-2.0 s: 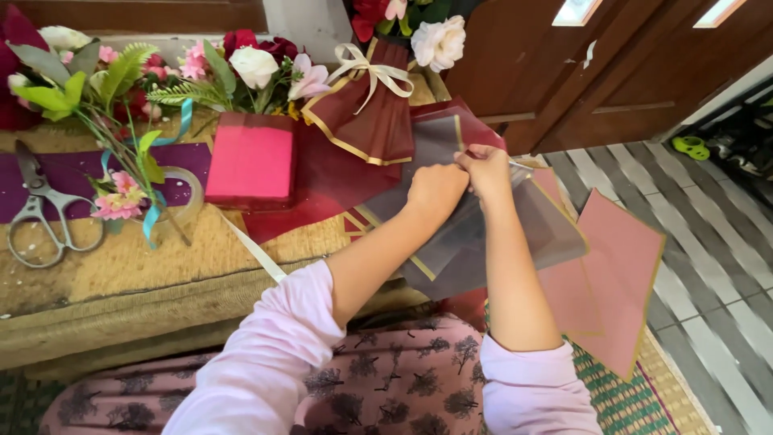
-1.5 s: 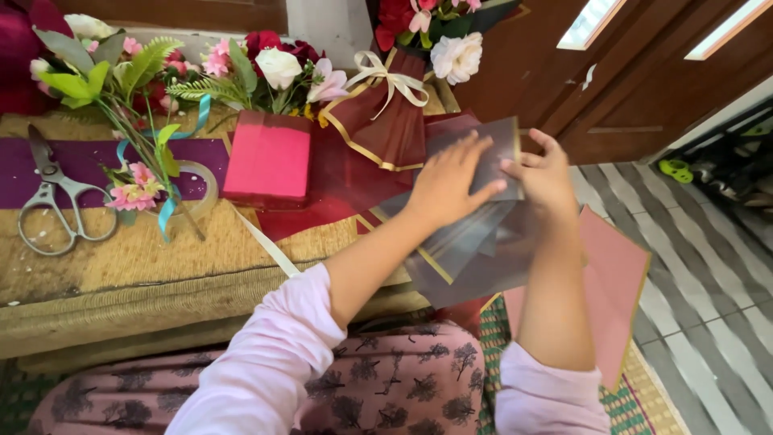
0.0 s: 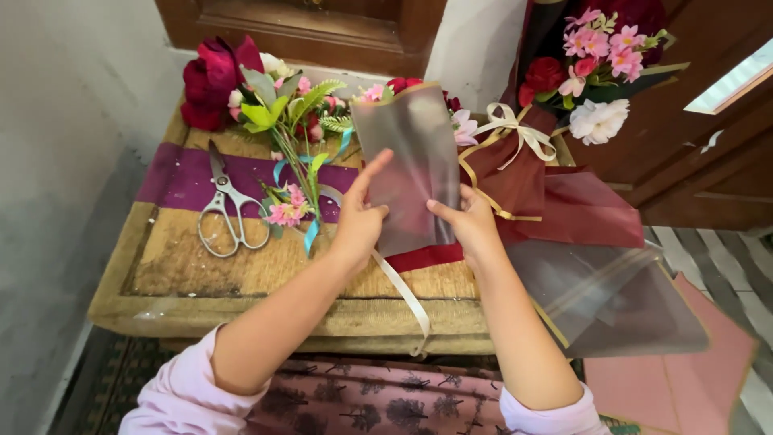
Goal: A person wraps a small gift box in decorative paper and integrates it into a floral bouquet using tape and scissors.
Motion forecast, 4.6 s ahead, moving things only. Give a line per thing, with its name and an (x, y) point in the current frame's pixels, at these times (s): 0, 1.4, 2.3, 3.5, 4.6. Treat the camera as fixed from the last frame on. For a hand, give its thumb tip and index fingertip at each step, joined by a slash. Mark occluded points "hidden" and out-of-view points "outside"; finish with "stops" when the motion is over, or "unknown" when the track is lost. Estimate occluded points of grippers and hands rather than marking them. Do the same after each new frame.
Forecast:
small gray gold-edged wrapping sheet: (408, 169) (395, 118) (416, 128) (614, 219) (607, 218)
clear plastic paper sleeve: (592, 290) (592, 290) (592, 290) (592, 290) (620, 274)
left hand: (387, 214)/(389, 149) (398, 165)/(388, 109) (402, 178)/(391, 141) (565, 236)/(584, 204) (614, 241)/(608, 248)
right hand: (424, 205)/(438, 188) (414, 172)/(437, 134) (409, 181)/(436, 149) (575, 239)/(595, 230) (649, 256)/(671, 245)

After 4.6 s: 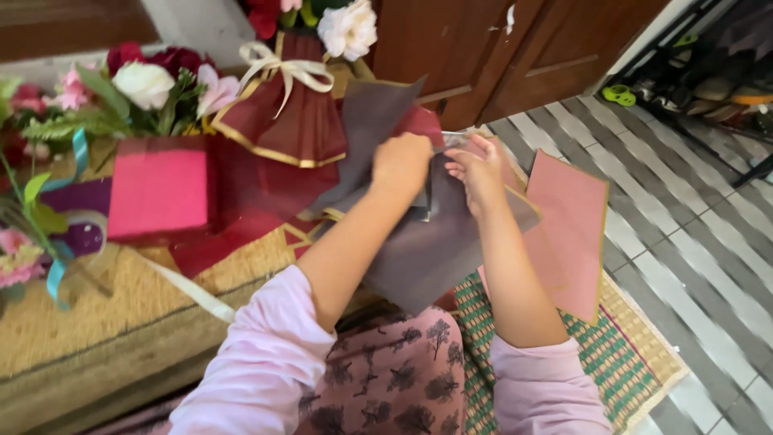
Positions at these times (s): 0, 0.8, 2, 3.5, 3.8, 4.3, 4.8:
large gray gold-edged wrapping sheet: (444, 242) (444, 242) (495, 169) (113, 158) (119, 151) (103, 155) (32, 158)
dark red gold-edged wrapping sheet: hidden (399, 195) (367, 228) stops
clear plastic paper sleeve: (441, 181) (438, 154) hidden (263, 227) stops
left hand: (416, 151)/(415, 160) (425, 144)/(422, 133) (471, 74)/(470, 67) (0, 163)/outside outside outside outside
right hand: (455, 154)/(475, 137) (442, 147)/(460, 122) (583, 68)/(584, 75) (245, 110)/(264, 67) (248, 110)/(271, 73) (239, 109)/(251, 85) (200, 111)/(200, 80)

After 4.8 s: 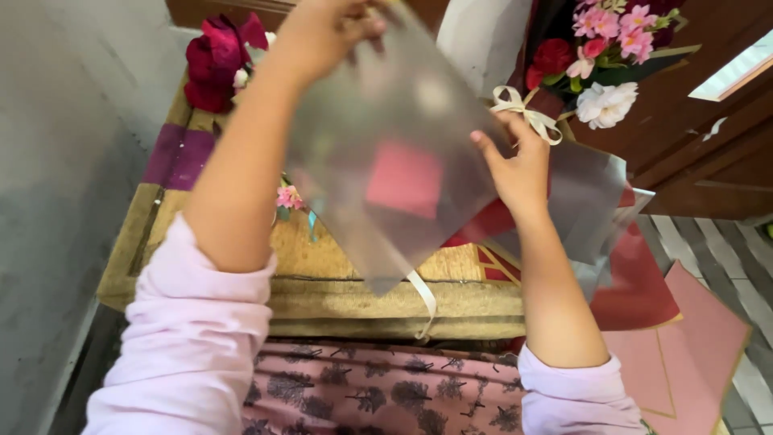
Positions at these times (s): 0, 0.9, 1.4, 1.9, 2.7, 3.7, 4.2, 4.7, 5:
large gray gold-edged wrapping sheet: (393, 145) (415, 137) (407, 128) (407, 135) (430, 136) (404, 112) (402, 120) (420, 117) (453, 78)
left hand: (376, 29)/(383, 24) (354, 159)/(347, 81) (404, 162)/(375, 109) (397, 182)/(353, 124) (386, 168)/(404, 135) (399, 187)/(389, 121) (401, 177)/(384, 124) (389, 178)/(392, 121) (397, 154)/(352, 79)
right hand: (477, 138)/(488, 116) (480, 147)/(479, 139) (426, 139)/(458, 103) (426, 135)/(436, 109) (461, 203)/(500, 168) (407, 165)/(432, 123) (426, 159)/(426, 133) (437, 156)/(475, 135) (415, 156)/(442, 133)

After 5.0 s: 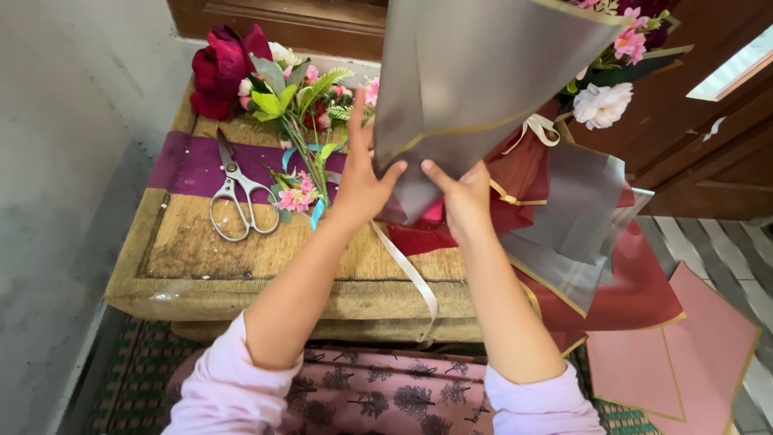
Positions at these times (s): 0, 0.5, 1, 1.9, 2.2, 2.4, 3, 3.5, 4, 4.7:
large gray gold-edged wrapping sheet: (459, 91) (447, 50) (438, 84) (439, 91) (442, 90) (437, 87) (361, 127) (359, 127) (348, 139) (333, 122)
roll of clear tape: hidden (340, 204) (340, 204) (340, 204) (340, 204) (340, 204) hidden hidden (288, 94) (364, 109)
light blue ribbon: (318, 150) (318, 150) (318, 150) (318, 150) (318, 150) (318, 150) (318, 150) (318, 150) (300, 163) (321, 102)
left hand: (402, 164)/(358, 91) (411, 148)/(404, 101) (407, 134)/(398, 100) (404, 142)/(401, 115) (406, 141)/(400, 112) (405, 137)/(396, 107) (360, 184)/(319, 134) (326, 214)/(322, 207) (300, 117)/(301, 119) (369, 155)/(369, 134)
right hand: (420, 166)/(447, 144) (430, 120)/(457, 97) (428, 127)/(458, 106) (426, 129)/(455, 108) (424, 130)/(454, 107) (420, 134)/(451, 104) (377, 174)/(400, 122) (385, 172)/(412, 123) (353, 186)/(367, 134) (427, 105)/(417, 91)

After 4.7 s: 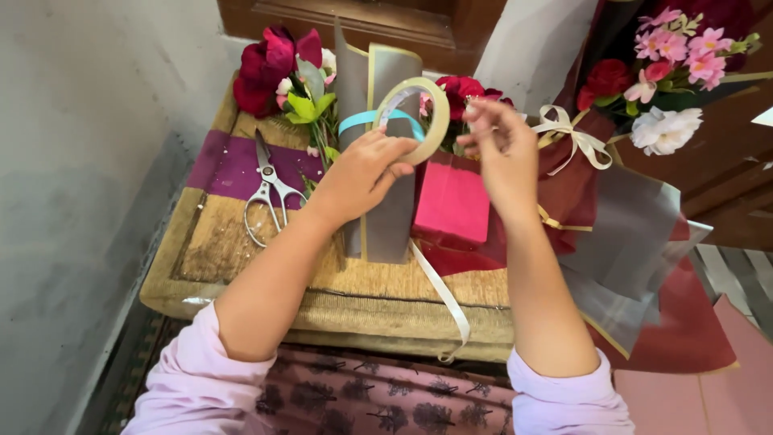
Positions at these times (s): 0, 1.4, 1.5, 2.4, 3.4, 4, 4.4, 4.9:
roll of clear tape: (413, 121) (431, 152) (432, 147) (447, 128) (441, 118) (433, 120) (434, 114) (433, 122)
light blue ribbon: (374, 116) (307, 136) stops
left hand: (414, 169)/(415, 146) (401, 159)/(419, 166) (410, 164)/(421, 165) (429, 177)/(453, 162) (428, 159)/(449, 156) (412, 160)/(430, 167) (406, 152)/(449, 148) (412, 161)/(430, 168)
right hand: (480, 118)/(470, 103) (455, 153)/(462, 124) (448, 154)/(460, 110) (472, 143)/(486, 107) (465, 142)/(490, 109) (459, 143)/(476, 114) (456, 144)/(485, 102) (461, 142)/(475, 112)

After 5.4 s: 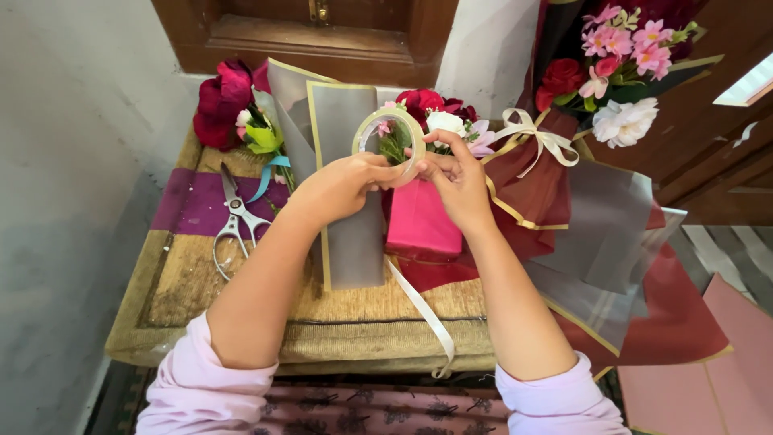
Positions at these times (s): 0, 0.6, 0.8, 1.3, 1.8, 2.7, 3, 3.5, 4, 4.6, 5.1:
roll of clear tape: (389, 146) (394, 141) (400, 147) (405, 165) (397, 170) (388, 205) (355, 215) (195, 264) (167, 283) (152, 292) (164, 284)
silver scissors: (237, 214) (237, 214) (237, 214) (237, 214) (237, 214) (237, 214) (237, 214) (237, 214) (239, 209) (239, 190) (297, 235)
left hand: (373, 186)/(384, 194) (379, 181)/(403, 179) (381, 187)/(398, 190) (411, 172)/(408, 164) (407, 183)/(410, 133) (413, 187)/(424, 165) (366, 177)/(384, 131) (185, 218)/(180, 141) (174, 263)/(145, 192) (160, 268)/(155, 200) (164, 262)/(157, 185)
right hand: (418, 159)/(424, 136) (432, 146)/(430, 131) (437, 142)/(439, 137) (451, 136)/(449, 144) (439, 142)/(444, 148) (431, 131)/(425, 123) (426, 102)/(419, 100) (249, 223)/(231, 219) (248, 237)/(264, 224) (195, 181)/(244, 202) (305, 282)/(324, 248)

